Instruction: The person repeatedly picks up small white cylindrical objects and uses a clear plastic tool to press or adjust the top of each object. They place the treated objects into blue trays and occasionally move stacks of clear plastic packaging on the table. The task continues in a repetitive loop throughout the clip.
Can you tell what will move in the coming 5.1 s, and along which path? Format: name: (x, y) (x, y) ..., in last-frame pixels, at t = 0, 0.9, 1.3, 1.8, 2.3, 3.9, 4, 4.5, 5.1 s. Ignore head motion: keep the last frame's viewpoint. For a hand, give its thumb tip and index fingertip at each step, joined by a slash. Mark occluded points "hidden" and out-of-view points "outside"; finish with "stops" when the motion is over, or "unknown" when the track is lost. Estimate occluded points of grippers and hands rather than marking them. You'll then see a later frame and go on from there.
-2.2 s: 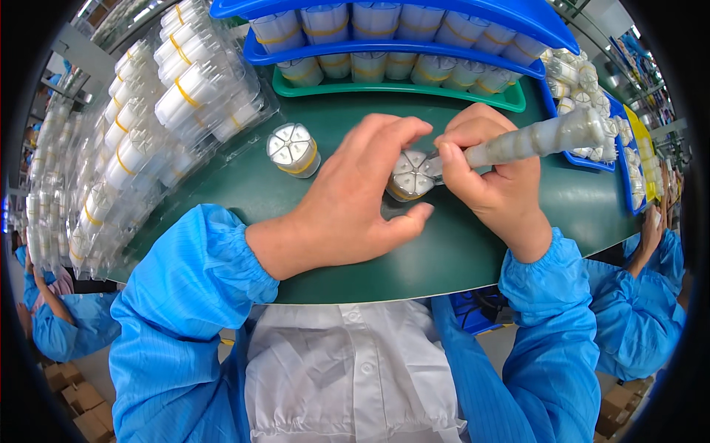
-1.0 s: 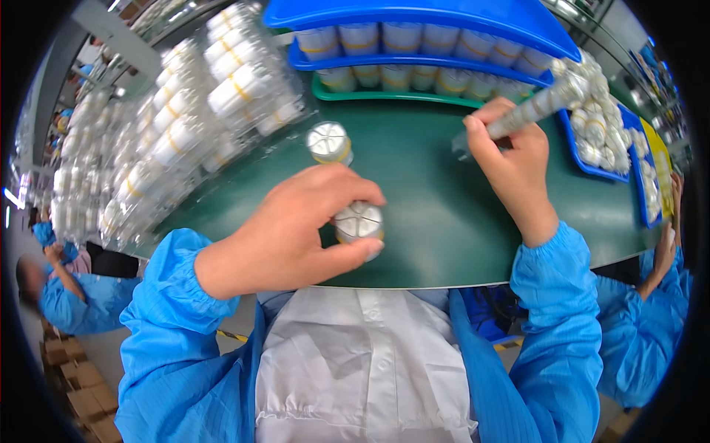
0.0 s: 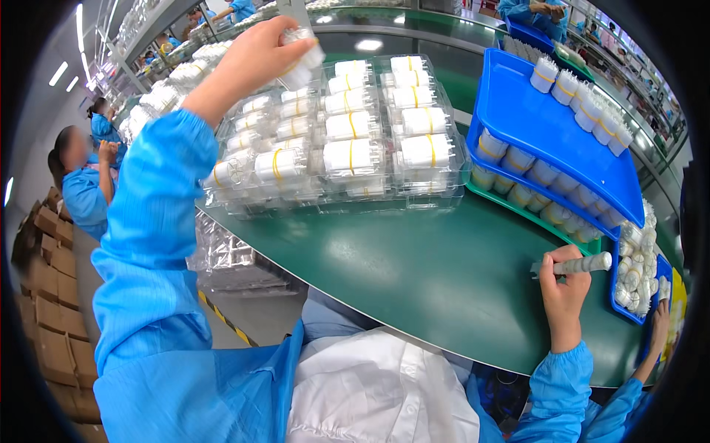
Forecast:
tool with translucent wrapped handle: (574, 266) (558, 282) (547, 294) (529, 285) (515, 299) (574, 292) (572, 299) (575, 285) (576, 281)
white cylindrical bundle with yellow band: (544, 74) (544, 74) (544, 74) (544, 74) (532, 82) (498, 283) (498, 283) (501, 281) (507, 277)
white cylindrical bundle with yellow band: (566, 86) (566, 86) (566, 86) (566, 86) (557, 84) (518, 226) stops
left hand: (307, 46)/(291, 29) (348, 10)/(333, 10) (266, 83)/(269, 85) (432, 17)/(421, 8) (558, 87)/(552, 61) (496, 305)/(518, 266) (495, 302)/(517, 264) (493, 296)/(523, 265) (500, 294)/(527, 259)
right hand: (546, 256)/(550, 262) (531, 268)/(542, 271) (524, 276)/(533, 276) (513, 278)/(525, 279) (514, 278)/(524, 283) (526, 278)/(534, 280) (524, 281)/(530, 276) (528, 272)/(535, 272) (531, 269)/(538, 268)

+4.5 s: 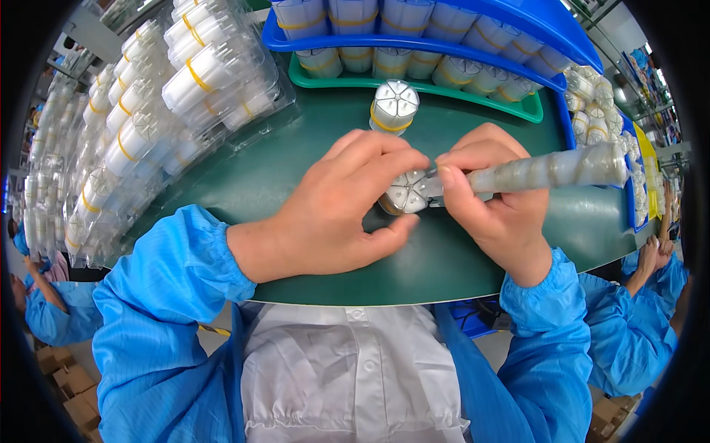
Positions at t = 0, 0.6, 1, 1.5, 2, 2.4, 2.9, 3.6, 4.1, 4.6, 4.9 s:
tool with translucent wrapped handle: (524, 174) (524, 166) (527, 161) (530, 162) (545, 147) (534, 141) (556, 163) (556, 152) (553, 143) (555, 143) (540, 147)
white cylindrical bundle with yellow band: (404, 192) (409, 184) (412, 184) (415, 185) (337, 149) (331, 147) (321, 145) stops
white cylindrical bundle with yellow band: (394, 107) (394, 107) (394, 107) (394, 107) (394, 107) (406, 110) (429, 171) (434, 170) stops
left hand: (400, 215)/(423, 163) (409, 209)/(427, 151) (410, 212)/(433, 150) (411, 217)/(428, 141) (341, 167)/(348, 118) (393, 136)/(413, 81) (429, 201)/(437, 142) (436, 192)/(447, 138) (432, 188)/(452, 133) stops
right hand: (435, 172)/(445, 169) (440, 164)/(450, 161) (450, 160)/(456, 157) (456, 158)/(462, 157) (475, 137)/(479, 140) (467, 133)/(471, 137) (475, 149)/(483, 153) (481, 142)/(486, 148) (479, 137)/(485, 143) (483, 134)/(487, 143) (470, 142)/(477, 145)

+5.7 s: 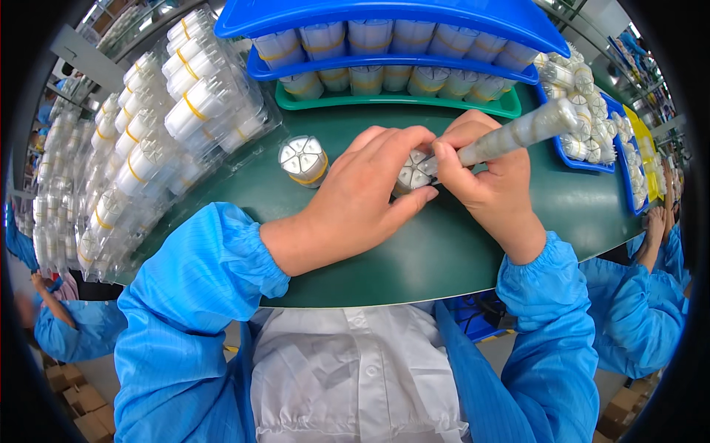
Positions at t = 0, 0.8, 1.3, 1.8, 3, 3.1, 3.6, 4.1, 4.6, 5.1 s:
tool with translucent wrapped handle: (501, 141) (482, 135) (479, 140) (478, 141) (387, 226) (383, 235) (609, 143) (561, 98) (588, 122) (571, 123)
white cylindrical bundle with yellow band: (304, 161) (146, 178) (88, 192) hidden hidden hidden hidden hidden hidden hidden
white cylindrical bundle with yellow band: (413, 174) (333, 153) (96, 130) (100, 123) hidden hidden hidden hidden hidden hidden
white cylindrical bundle with yellow band: hidden hidden hidden hidden outside outside outside (432, 57) (395, 188) (395, 188)
white cylindrical bundle with yellow band: hidden hidden hidden hidden outside outside outside (436, 164) (442, 174) (442, 174)
left hand: (421, 194)/(432, 134) (326, 180)/(326, 128) (70, 149)/(83, 116) (91, 117)/(89, 112) outside outside outside (433, 183)/(444, 108) outside outside
right hand: (438, 147)/(442, 151) (433, 144)/(444, 147) (440, 145)/(450, 153) (438, 148)/(448, 156) (387, 209)/(411, 206) (386, 212)/(411, 210) (551, 98)/(555, 110) (512, 86)/(515, 95) (536, 90)/(545, 105) (521, 96)/(532, 103)

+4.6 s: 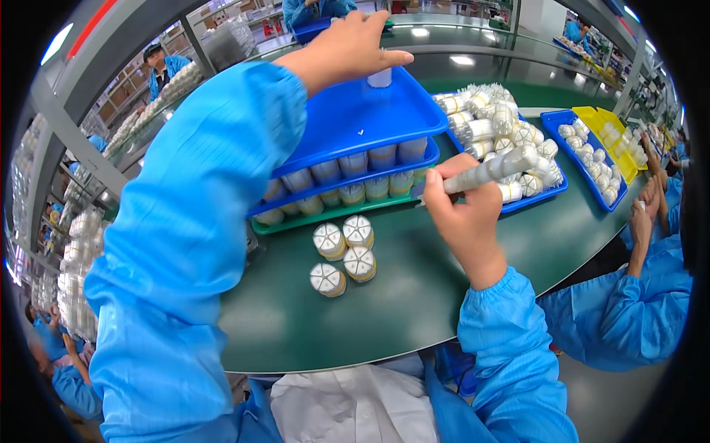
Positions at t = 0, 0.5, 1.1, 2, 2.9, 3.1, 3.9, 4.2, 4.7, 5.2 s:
tool with translucent wrapped handle: (477, 176) (461, 186) (458, 97) (458, 101) hidden hidden (447, 288) (412, 293) (410, 295) (391, 318)
blue plastic tray: (344, 120) (344, 120) (328, 121) (318, 107) hidden hidden hidden hidden hidden hidden
white cylindrical bundle with yellow band: (379, 75) (377, 57) (301, 284) (289, 288) (290, 283) (296, 284) (315, 289) (306, 285) (321, 317) (342, 336)
left hand: (394, 60)/(373, 23) (387, 58)/(371, 37) (312, 300)/(302, 264) (195, 134)/(197, 107) (282, 310)/(280, 307) (312, 304)/(310, 290) (323, 322)/(300, 271) (304, 299)/(293, 269) (315, 338)/(305, 304) (333, 353)/(325, 321)
right hand: (420, 175)/(429, 184) (407, 186)/(416, 188) (456, 113)/(436, 93) (448, 117)/(430, 103) unknown

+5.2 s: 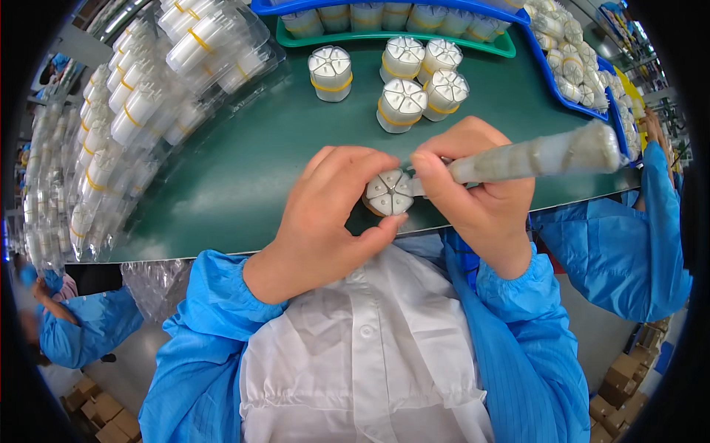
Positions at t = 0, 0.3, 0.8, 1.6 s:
tool with translucent wrapped handle: (513, 162) (504, 168) (501, 147) (499, 148)
left hand: (388, 214)/(397, 160) (397, 211)/(390, 158) (395, 211)/(394, 159) (386, 204)/(385, 150)

